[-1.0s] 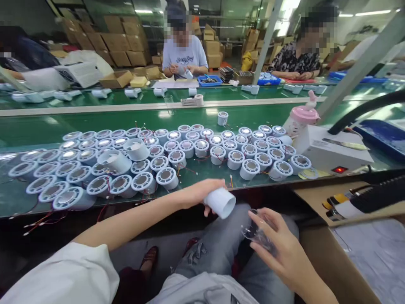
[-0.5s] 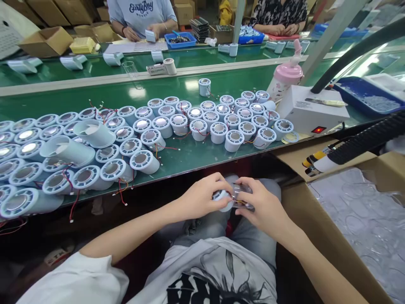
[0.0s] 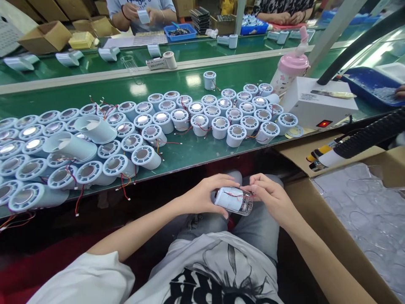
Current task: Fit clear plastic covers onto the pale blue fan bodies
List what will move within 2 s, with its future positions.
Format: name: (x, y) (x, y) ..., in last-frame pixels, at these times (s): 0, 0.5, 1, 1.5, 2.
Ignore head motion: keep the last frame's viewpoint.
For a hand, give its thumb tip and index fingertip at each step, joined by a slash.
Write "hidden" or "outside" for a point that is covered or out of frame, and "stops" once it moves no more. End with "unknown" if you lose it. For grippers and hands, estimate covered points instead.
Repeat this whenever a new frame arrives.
pale blue fan body: (229, 199) (234, 196) (236, 202) stops
left hand: (232, 221)/(240, 188) (235, 215)/(240, 180) (234, 229)/(243, 184) stops
right hand: (250, 184)/(252, 200) (246, 215)/(244, 194) (248, 218)/(246, 192) (250, 206)/(245, 191) (252, 191)/(245, 200)

